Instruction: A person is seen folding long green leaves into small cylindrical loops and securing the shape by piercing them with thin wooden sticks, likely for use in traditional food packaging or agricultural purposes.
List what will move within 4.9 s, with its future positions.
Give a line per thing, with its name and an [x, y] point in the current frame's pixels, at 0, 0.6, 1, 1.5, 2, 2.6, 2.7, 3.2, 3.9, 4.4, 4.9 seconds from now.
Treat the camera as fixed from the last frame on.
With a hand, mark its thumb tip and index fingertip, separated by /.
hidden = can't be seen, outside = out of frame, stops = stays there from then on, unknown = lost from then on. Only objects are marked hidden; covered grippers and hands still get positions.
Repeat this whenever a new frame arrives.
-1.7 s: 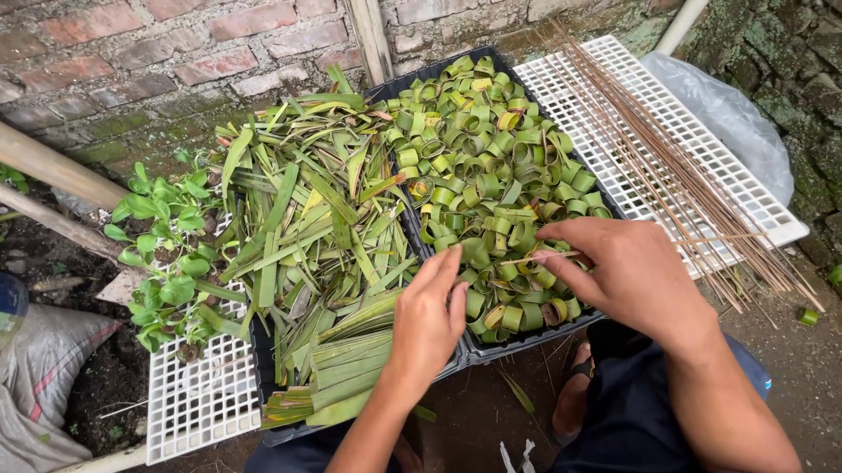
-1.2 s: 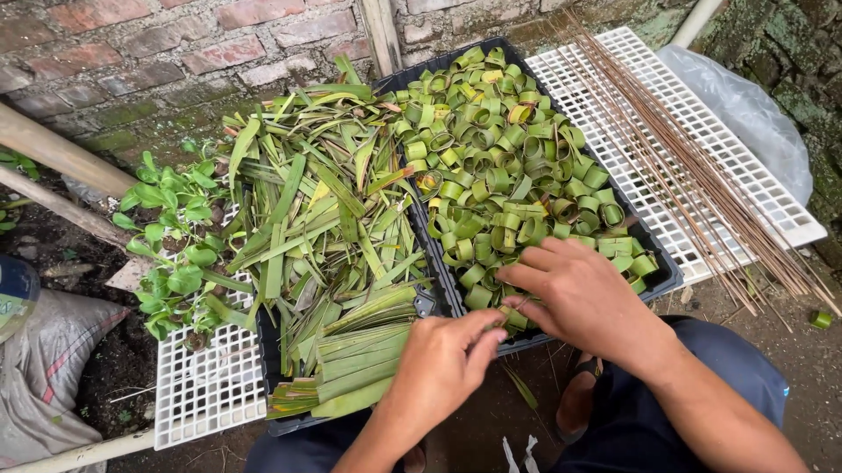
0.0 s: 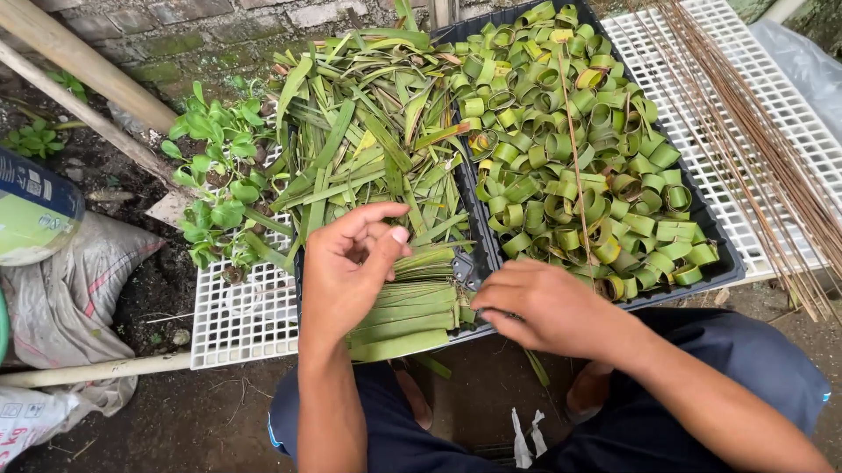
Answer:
light green leaf strip: [399, 346] [399, 346] [392, 343] [410, 215] [418, 230] [465, 238] [469, 246] [478, 254] [476, 256] [477, 257] [484, 226]
left hand: [403, 234]/[409, 210] [381, 240]/[383, 218] [395, 231]/[398, 210] [379, 210]/[375, 189] [405, 211]/[405, 204] [457, 227]/[462, 204] [458, 228]/[468, 203] [457, 241]/[481, 239] [454, 247]/[486, 252] [451, 251]/[486, 252] [461, 239]/[470, 230]
right hand: [484, 309]/[475, 315] [449, 321]/[454, 318] [457, 306]/[461, 310] [470, 249]/[465, 247] [469, 281]/[452, 280] [479, 257]/[490, 205] [482, 259]/[494, 209] [484, 268]/[496, 209] [498, 269]/[505, 211] [516, 257]/[519, 220] [502, 240]/[522, 204]

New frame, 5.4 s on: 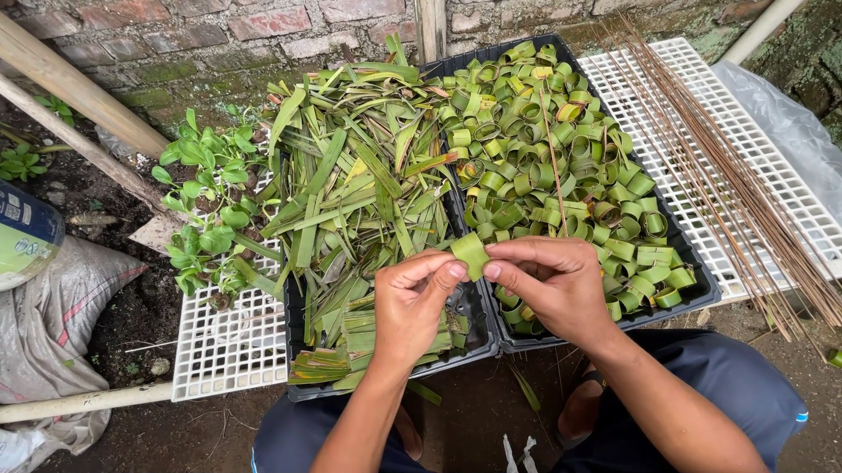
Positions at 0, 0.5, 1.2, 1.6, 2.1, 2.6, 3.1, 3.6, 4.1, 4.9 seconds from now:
thin wooden stick: [556, 173] [556, 173] [556, 173] [577, 189] [707, 327] [690, 327] [682, 331] [737, 329] hidden hidden
light green leaf strip: [470, 255] [470, 248] [423, 229] [437, 238] [474, 259] [486, 262] [496, 271] [494, 254] [494, 260] [501, 262]
left hand: [462, 260]/[470, 261] [480, 264]/[481, 243] [433, 243]/[440, 236] [441, 249]/[444, 227] [481, 275]/[485, 252] [488, 275]/[497, 258] [492, 285]/[494, 266] [489, 276]/[488, 263] [485, 272]/[491, 264] [489, 277]/[499, 272]
right hand: [489, 270]/[486, 253] [490, 264]/[497, 238] [586, 298]/[566, 296] [532, 280]/[524, 287] [524, 280]/[509, 281] [518, 275]/[513, 279] [509, 284]/[511, 280] [516, 273]/[513, 266] [518, 264]/[510, 271] [520, 273]/[509, 274]

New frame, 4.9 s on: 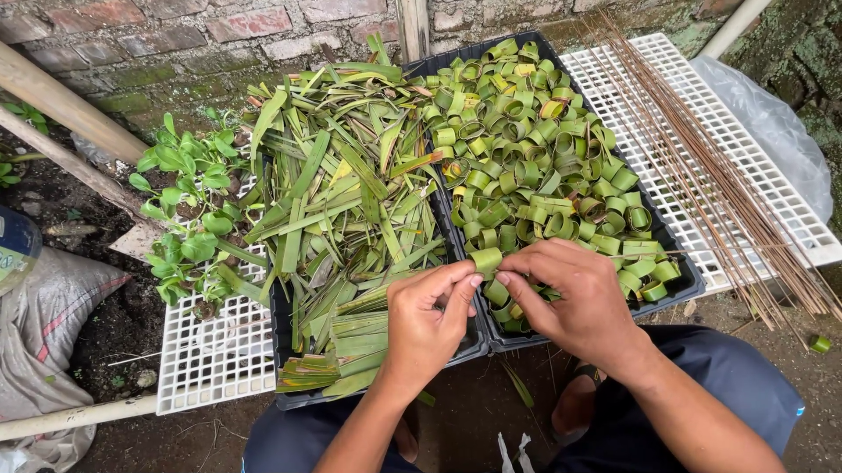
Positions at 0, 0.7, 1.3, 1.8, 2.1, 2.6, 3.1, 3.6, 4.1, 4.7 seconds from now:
thin wooden stick: hidden hidden hidden hidden hidden [647, 232] [651, 232] [657, 233] [589, 250] [521, 267]
light green leaf strip: [485, 260] [491, 264] [487, 278] [491, 276] [487, 270] [491, 269] [491, 268] [490, 269] [476, 270] [460, 264]
left hand: [474, 276]/[485, 271] [485, 281]/[490, 279] [477, 292]/[485, 299] [480, 287]/[494, 295] [478, 283]/[486, 280] [482, 287]/[488, 283] [485, 289]/[490, 273] [499, 288]/[503, 272] [477, 285]/[488, 264] [465, 280]/[470, 271]
right hand: [505, 271]/[495, 272] [495, 280]/[504, 271] [499, 284]/[487, 286] [497, 288]/[493, 279] [511, 277]/[509, 273] [514, 273]/[510, 268] [511, 274]/[509, 265] [506, 280]/[508, 271] [500, 292]/[494, 271] [532, 260]/[513, 266]

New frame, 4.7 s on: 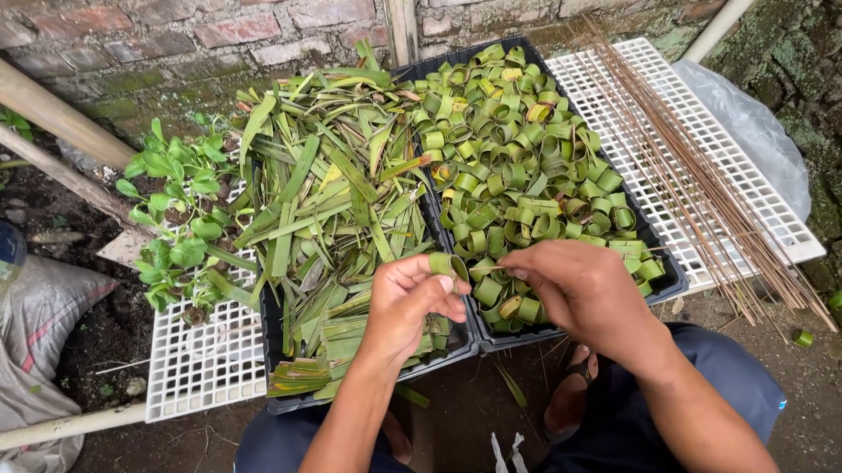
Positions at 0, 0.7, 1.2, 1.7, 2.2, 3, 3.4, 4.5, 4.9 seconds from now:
thin wooden stick: [505, 268] [521, 299] [533, 325] [643, 257] [652, 255] [504, 170] [523, 181] stops
light green leaf strip: [447, 267] [495, 295] [485, 292] [456, 251] hidden hidden hidden hidden hidden
green leaf strip: hidden hidden hidden hidden [384, 366] [384, 366] [377, 374] [361, 338] [455, 299]
left hand: [452, 282]/[457, 273] [486, 295]/[494, 280] [486, 304]/[498, 300] [450, 262]/[456, 256] [511, 315]/[516, 298] [433, 285]/[439, 288] [420, 349]/[416, 340] [401, 296]/[404, 282] [475, 353]/[479, 352]
right hand: [517, 261]/[499, 267] [493, 310]/[482, 278] [496, 317]/[489, 287] [589, 224]/[600, 201] [508, 308]/[518, 294] [519, 282]/[509, 252] [554, 309]/[511, 243] [540, 303]/[517, 236] [497, 293]/[475, 254]

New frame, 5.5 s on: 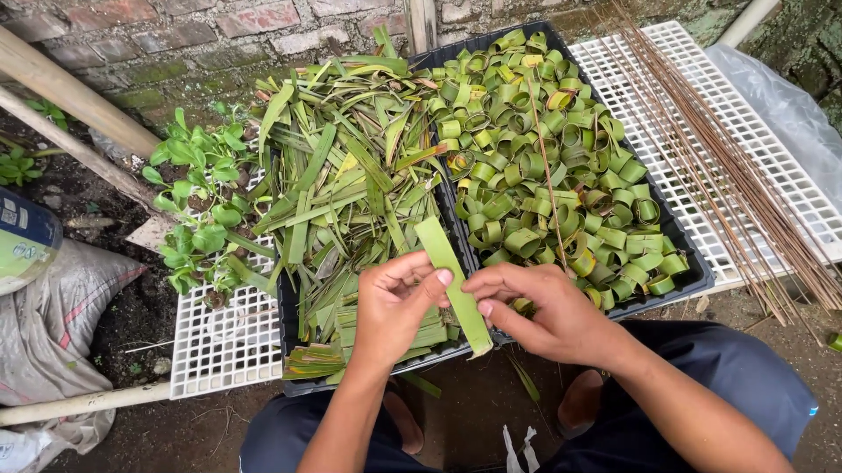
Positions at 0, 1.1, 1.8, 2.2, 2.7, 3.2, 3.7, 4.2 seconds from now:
green leaf strip: [454, 285] [453, 288] [459, 294] [452, 303] [460, 284] [450, 284] [477, 286] [458, 261]
left hand: [445, 276]/[445, 254] [450, 276]/[460, 256] [445, 283]/[481, 284] [448, 298]/[480, 292] [478, 299]/[473, 287] [471, 293]/[471, 289] [490, 309]/[484, 293] [455, 279]/[456, 267]
right hand: [483, 302]/[461, 291] [472, 297]/[481, 246] [492, 302]/[498, 252] [507, 304]/[503, 259] [491, 291]/[510, 274] [480, 301]/[499, 287] [487, 302]/[509, 278] [557, 252]/[554, 242]

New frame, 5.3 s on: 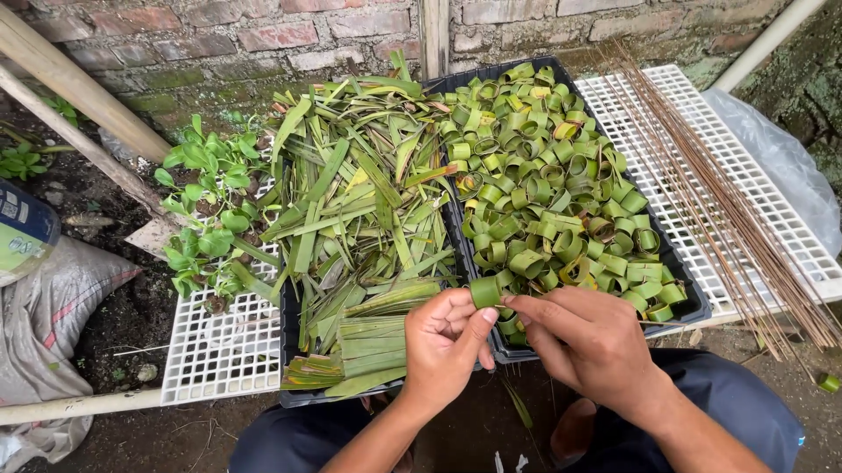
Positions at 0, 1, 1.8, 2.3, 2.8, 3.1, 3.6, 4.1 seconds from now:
thin wooden stick: hidden hidden [646, 322] [630, 304] [712, 325] [687, 312] [676, 304] [672, 302]
green leaf strip: [485, 292] [494, 299] [493, 281] [492, 280] [496, 284] [495, 286] [504, 293] [504, 306]
left hand: [494, 312]/[500, 299] [487, 309]/[496, 298] [484, 305]/[488, 280] [484, 299]/[491, 291] [478, 300]/[490, 296] [484, 301]/[495, 302] [493, 309]/[506, 306] [495, 320]/[502, 319]
right hand: [531, 310]/[512, 302] [507, 312]/[508, 314] [502, 304]/[501, 291] [507, 298]/[506, 294] [511, 291]/[512, 305] [511, 294]/[511, 307] [511, 303]/[517, 308] [508, 318]/[516, 327]

